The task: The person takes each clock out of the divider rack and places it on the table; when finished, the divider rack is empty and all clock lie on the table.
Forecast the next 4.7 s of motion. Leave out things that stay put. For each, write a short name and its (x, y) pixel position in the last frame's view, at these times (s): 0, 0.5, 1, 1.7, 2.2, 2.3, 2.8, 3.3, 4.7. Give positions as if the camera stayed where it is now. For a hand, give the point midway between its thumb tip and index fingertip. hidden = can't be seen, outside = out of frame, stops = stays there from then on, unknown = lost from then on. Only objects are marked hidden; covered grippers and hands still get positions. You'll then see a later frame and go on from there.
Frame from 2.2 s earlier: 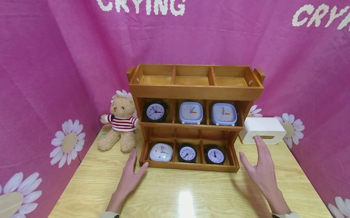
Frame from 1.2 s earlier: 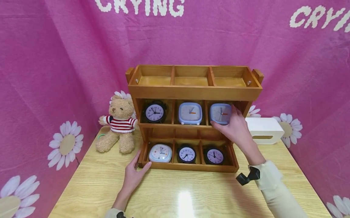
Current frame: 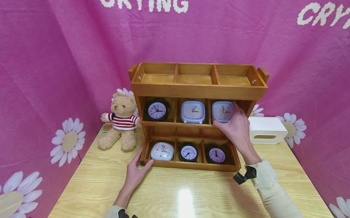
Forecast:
blue square alarm clock: (224, 112) (224, 111) (226, 111) (240, 124) (254, 140) (258, 142) (261, 149) (259, 154) (259, 153)
right hand: (223, 111) (223, 110) (226, 111) (240, 122) (254, 138) (257, 140) (260, 147) (258, 152) (263, 149)

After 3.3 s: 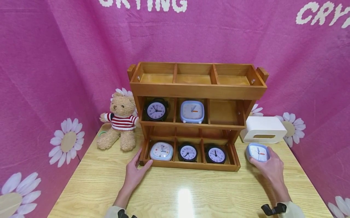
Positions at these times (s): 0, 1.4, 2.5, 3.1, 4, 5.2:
right hand: (257, 151) (263, 149) (249, 133) (234, 126) (201, 118) (189, 111)

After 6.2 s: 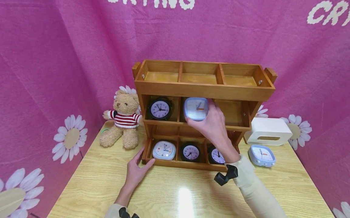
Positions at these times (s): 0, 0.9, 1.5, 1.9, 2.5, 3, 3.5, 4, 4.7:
blue square alarm clock: (197, 109) (211, 120) (226, 135) (244, 146) (280, 156) (293, 157) (289, 160) stops
right hand: (196, 110) (211, 119) (227, 132) (244, 143) (278, 152) (292, 154) (290, 156) (289, 154) (288, 141)

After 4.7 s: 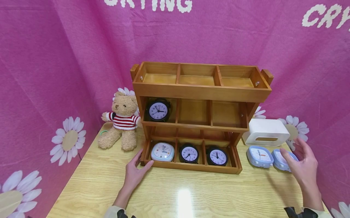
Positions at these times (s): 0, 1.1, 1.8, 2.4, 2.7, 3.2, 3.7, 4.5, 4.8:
right hand: (285, 142) (256, 131) (220, 124) (198, 121) (187, 121) (169, 114) (161, 110) stops

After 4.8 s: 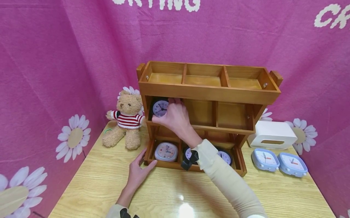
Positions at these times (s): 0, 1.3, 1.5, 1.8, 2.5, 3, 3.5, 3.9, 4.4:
black twin-bell alarm clock: (161, 109) (186, 134) (192, 142) (202, 155) (235, 172) (269, 184) (282, 192) (282, 192) (285, 193)
right hand: (163, 110) (186, 133) (192, 141) (202, 154) (235, 169) (269, 181) (281, 189) (282, 186) (263, 167)

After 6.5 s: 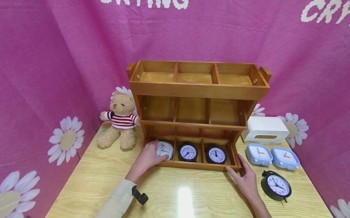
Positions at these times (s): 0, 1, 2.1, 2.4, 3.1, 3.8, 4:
pale blue oval alarm clock: (162, 150) (162, 149) (162, 146) (160, 146) (145, 150) (126, 160) (124, 161)
left hand: (166, 146) (168, 148) (167, 146) (166, 146) (150, 148) (130, 157) (128, 159)

